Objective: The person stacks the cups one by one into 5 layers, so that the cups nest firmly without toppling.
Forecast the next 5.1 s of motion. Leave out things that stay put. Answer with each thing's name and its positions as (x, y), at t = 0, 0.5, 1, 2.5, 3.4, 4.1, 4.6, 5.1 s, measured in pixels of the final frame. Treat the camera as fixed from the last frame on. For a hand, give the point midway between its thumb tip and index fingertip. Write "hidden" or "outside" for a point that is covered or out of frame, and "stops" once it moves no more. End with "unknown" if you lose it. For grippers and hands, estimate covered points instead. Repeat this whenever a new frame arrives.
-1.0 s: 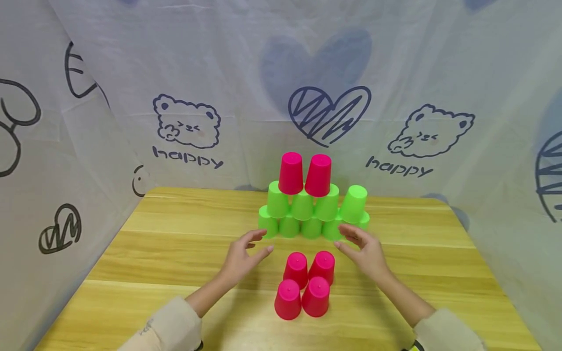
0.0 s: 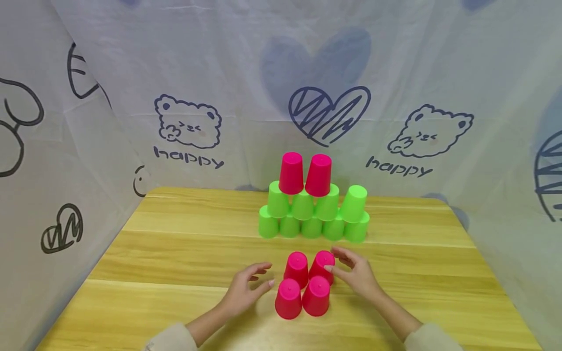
pink plastic cup: (322, 266) (322, 265) (323, 265) (330, 258) (335, 245) (339, 230) (341, 221) (345, 210)
pink plastic cup: (288, 298) (289, 298) (288, 298) (275, 287) (268, 274) (266, 264) (264, 258) (262, 244)
left hand: (273, 268) (284, 281) (289, 288) (276, 279) (269, 267) (267, 257) (263, 252) (263, 240)
right hand: (325, 253) (322, 259) (323, 262) (328, 251) (334, 238) (338, 225) (340, 217) (343, 207)

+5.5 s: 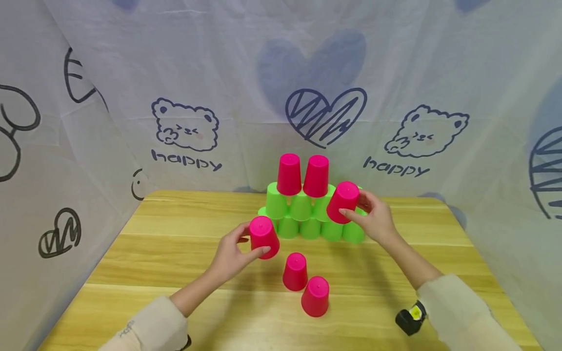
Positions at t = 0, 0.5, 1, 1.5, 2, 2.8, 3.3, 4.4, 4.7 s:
pink plastic cup: (343, 203) (347, 193) (349, 186) (349, 181) stops
pink plastic cup: (264, 237) (264, 228) (262, 217) (266, 206) (272, 195) (272, 182) (272, 176) (279, 159) (283, 156)
left hand: (263, 233) (264, 225) (261, 215) (264, 205) (271, 195) (270, 181) (272, 176) (278, 159) (282, 155)
right hand: (341, 200) (345, 191) (346, 183) (345, 178) (344, 177) (347, 175) (353, 182) (340, 225) (335, 236)

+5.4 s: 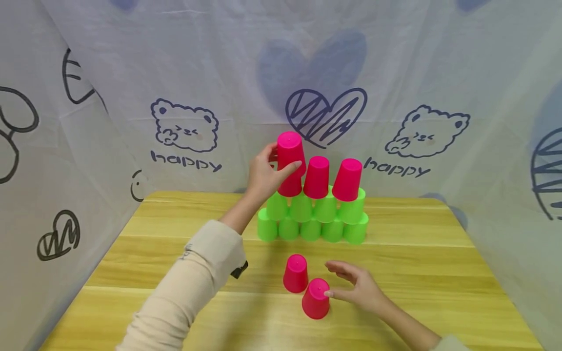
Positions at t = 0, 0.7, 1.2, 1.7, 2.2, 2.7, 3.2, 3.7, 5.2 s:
pink plastic cup: (291, 154) (297, 148) (300, 145) (301, 143) stops
pink plastic cup: (316, 298) (316, 298) (316, 298) (316, 298) (316, 298) (315, 298) (316, 298) (317, 294) (335, 248)
left hand: (289, 154) (295, 147) (298, 144) (299, 142) (301, 141) (303, 143) (303, 142) (289, 141) (266, 178)
right hand: (322, 272) (317, 284) (315, 288) (313, 291) (314, 292) (313, 291) (313, 291) (316, 286) (332, 244)

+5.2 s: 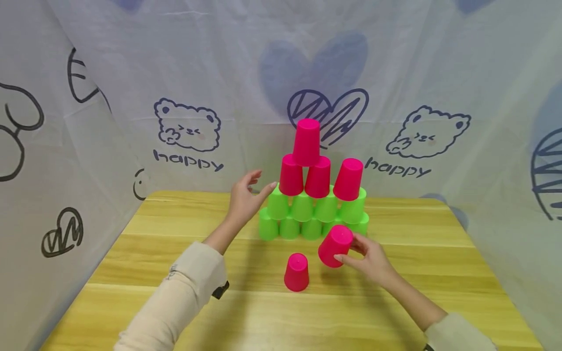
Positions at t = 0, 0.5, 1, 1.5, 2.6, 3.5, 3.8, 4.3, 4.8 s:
pink plastic cup: (335, 247) (337, 240) (338, 229) (338, 219) (346, 191) (346, 161) (345, 150) (344, 141) (341, 143)
left hand: (267, 177) (266, 195) (270, 209) (278, 229) (298, 260) (297, 265) stops
right hand: (333, 243) (335, 238) (336, 227) (335, 218) (342, 192) (343, 163) (341, 152) (341, 142) (338, 143)

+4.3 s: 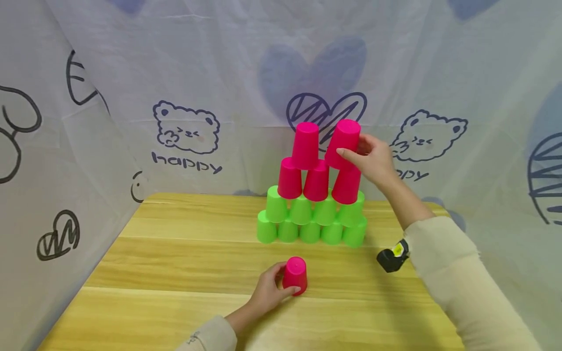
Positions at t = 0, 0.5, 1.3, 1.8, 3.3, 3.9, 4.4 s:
pink plastic cup: (295, 276) (295, 276) (295, 276) (289, 255) (287, 189) (287, 171) (288, 149)
left hand: (294, 270) (294, 270) (293, 270) (287, 250) (284, 191) (284, 172) (287, 154)

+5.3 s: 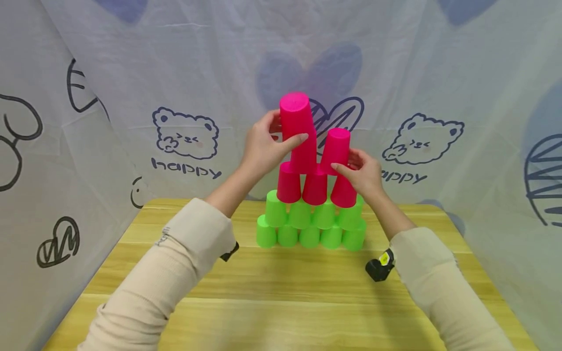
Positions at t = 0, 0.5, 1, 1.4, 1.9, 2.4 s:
pink plastic cup: (298, 120) (306, 113) (312, 113) (317, 110) (322, 110) (327, 109)
left hand: (294, 127) (303, 120) (307, 118) (313, 115) (319, 114) (320, 114)

